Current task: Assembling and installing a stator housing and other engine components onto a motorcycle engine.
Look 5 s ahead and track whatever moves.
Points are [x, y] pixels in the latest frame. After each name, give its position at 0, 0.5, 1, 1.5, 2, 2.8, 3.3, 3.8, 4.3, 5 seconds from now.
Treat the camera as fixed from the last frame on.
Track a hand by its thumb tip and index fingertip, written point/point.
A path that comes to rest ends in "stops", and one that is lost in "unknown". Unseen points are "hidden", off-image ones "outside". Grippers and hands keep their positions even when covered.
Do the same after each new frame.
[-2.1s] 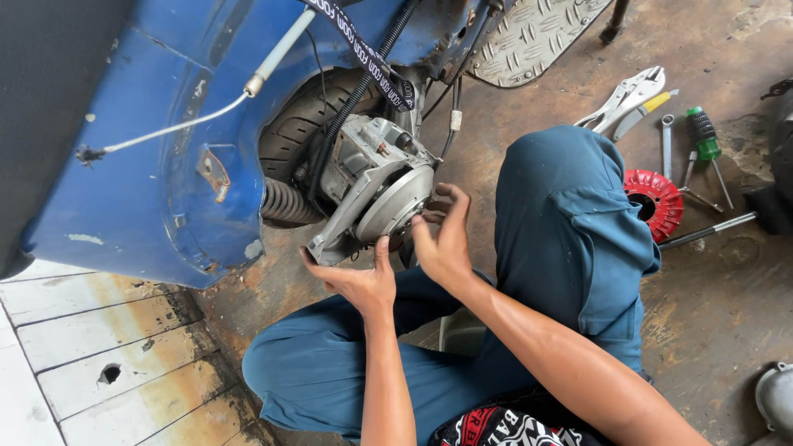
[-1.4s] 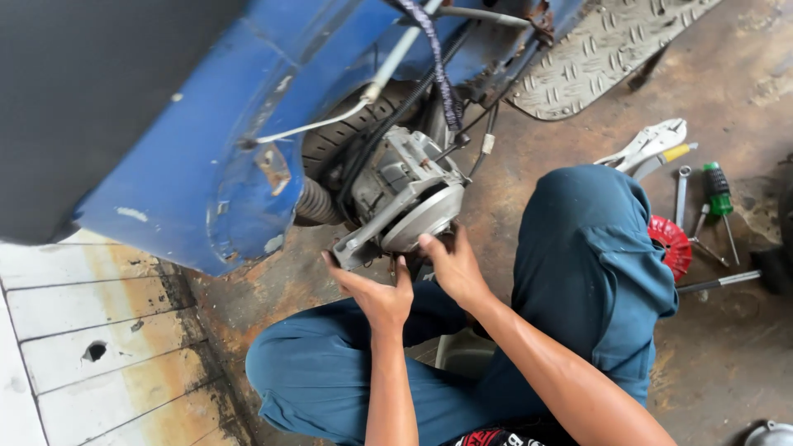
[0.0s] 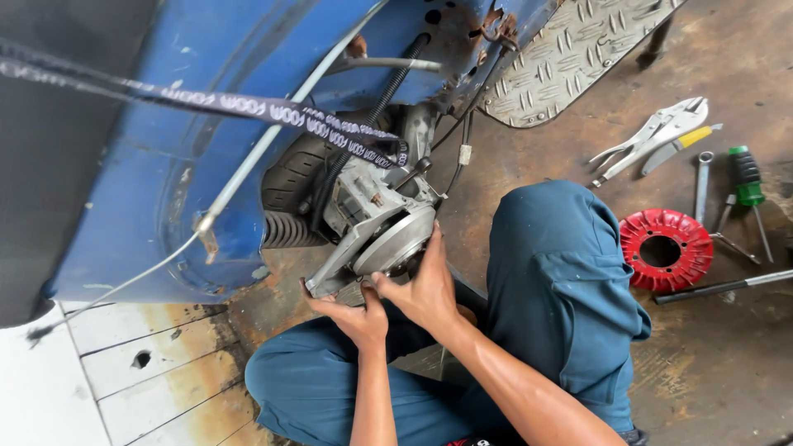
round silver flywheel: [395, 243] [387, 240] [390, 239] [394, 238] [385, 244] [399, 242] [413, 242] [392, 253] stops
left hand: [368, 282]/[306, 281] [358, 280]/[287, 292] [358, 278]/[288, 290] [363, 279]/[297, 286] [350, 284]/[299, 277] [350, 284]/[307, 275] [333, 299]/[305, 278] [366, 280]/[298, 283] [373, 280]/[304, 281] [379, 280]/[305, 281]
right hand: [369, 277]/[430, 219] [365, 259]/[407, 236] [370, 271]/[430, 220] [398, 238]/[400, 244] [358, 276]/[423, 218] [377, 268]/[430, 220] [399, 260]/[437, 225] [357, 272]/[410, 214] [339, 200]/[329, 194] [365, 173]/[362, 164]

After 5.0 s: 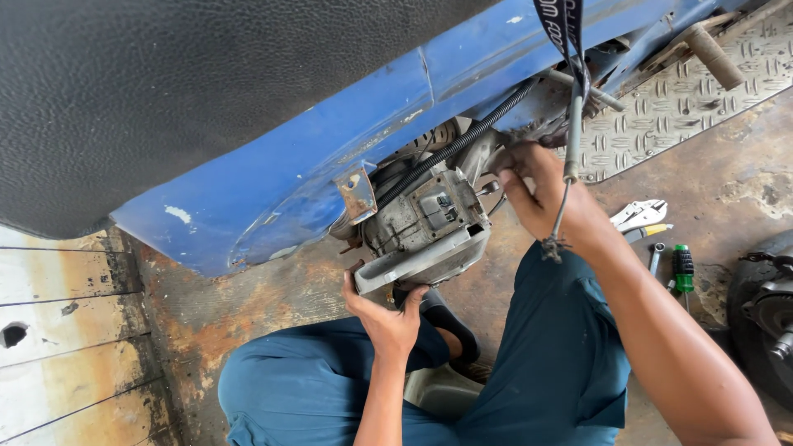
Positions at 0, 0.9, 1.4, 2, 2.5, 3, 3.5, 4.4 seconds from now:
left hand: [432, 287]/[346, 271] [427, 285]/[347, 271] [428, 287]/[347, 271] [426, 287]/[345, 273] [426, 285]/[346, 272] [426, 286]/[345, 269] [421, 287]/[351, 270] [309, 295]/[331, 273]
right hand: [505, 178]/[501, 168] [466, 198]/[467, 193] [514, 234]/[515, 225] [496, 221]/[463, 198] [482, 206]/[478, 195] [456, 194]/[461, 189] [501, 290]/[490, 273] [418, 288]/[488, 247]

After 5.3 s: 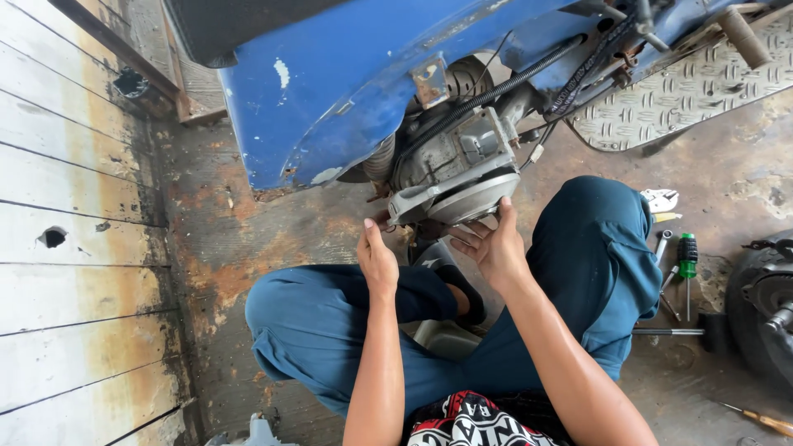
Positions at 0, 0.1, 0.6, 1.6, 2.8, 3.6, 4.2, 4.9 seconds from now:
left hand: [367, 220]/[384, 214] [365, 218]/[376, 212] [367, 200]/[374, 198] [381, 214]/[383, 205] [378, 216]/[378, 203] [438, 193]/[428, 184] stops
right hand: [506, 196]/[497, 207] [515, 195]/[507, 211] [437, 221]/[519, 189] [448, 208]/[512, 194] [503, 186]/[480, 210] [432, 223]/[516, 186] [458, 200]/[500, 194] [434, 219]/[524, 182]

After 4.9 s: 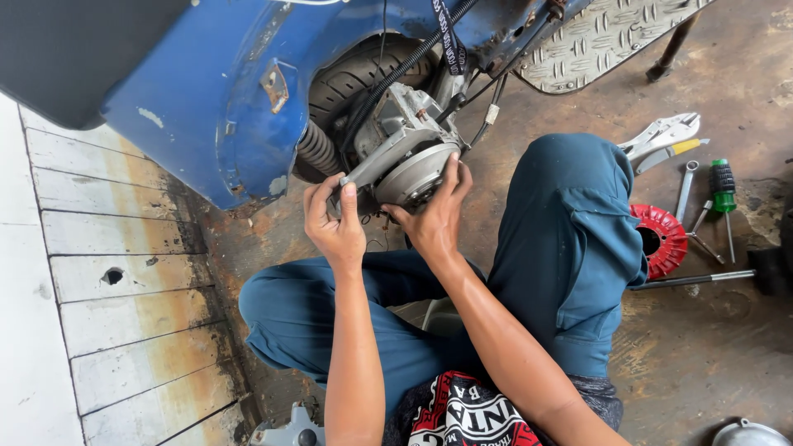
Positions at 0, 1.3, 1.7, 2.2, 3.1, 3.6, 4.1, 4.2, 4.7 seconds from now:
right hand: [385, 208]/[457, 154] [406, 208]/[446, 158] [396, 198]/[463, 160] [396, 210]/[453, 162] [430, 171]/[447, 180] [402, 209]/[459, 164] [402, 202]/[465, 166] [414, 189]/[458, 176] [428, 200]/[473, 174]

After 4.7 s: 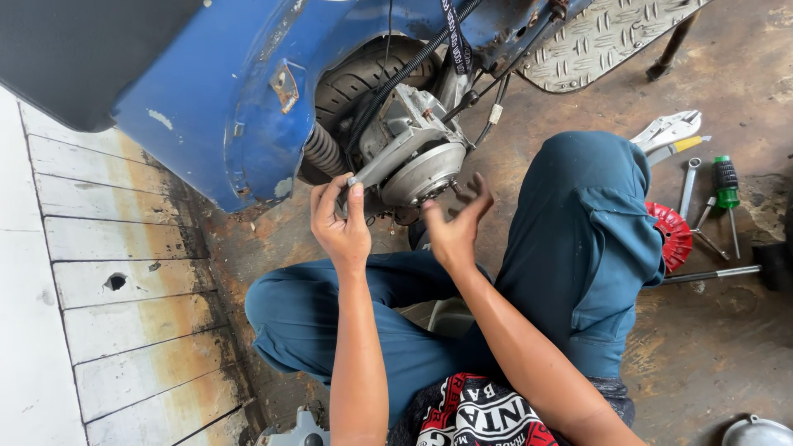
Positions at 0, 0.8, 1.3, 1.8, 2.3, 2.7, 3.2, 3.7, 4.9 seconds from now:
right hand: [429, 202]/[473, 175] [404, 209]/[460, 168] [458, 175]/[435, 200] [410, 207]/[452, 161] [450, 173]/[439, 193] [415, 200]/[471, 164] [396, 203]/[463, 165] [441, 189]/[472, 179] [409, 211]/[445, 168]

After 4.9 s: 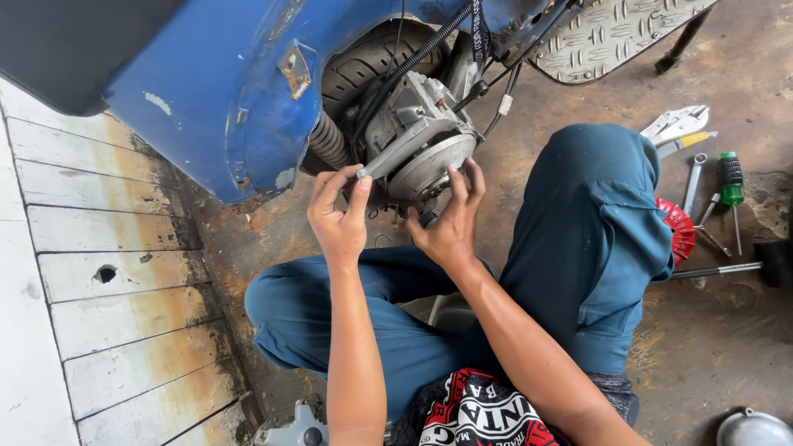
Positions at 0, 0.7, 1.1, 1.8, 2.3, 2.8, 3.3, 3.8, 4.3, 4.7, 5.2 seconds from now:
right hand: [414, 205]/[454, 161] [476, 165]/[456, 181] [412, 202]/[460, 156] [481, 160]/[450, 191] [406, 199]/[470, 153] [479, 156]/[441, 189] [407, 202]/[469, 154] [410, 191]/[469, 173] [402, 195]/[469, 160] [404, 197]/[471, 164] [416, 183]/[460, 174]

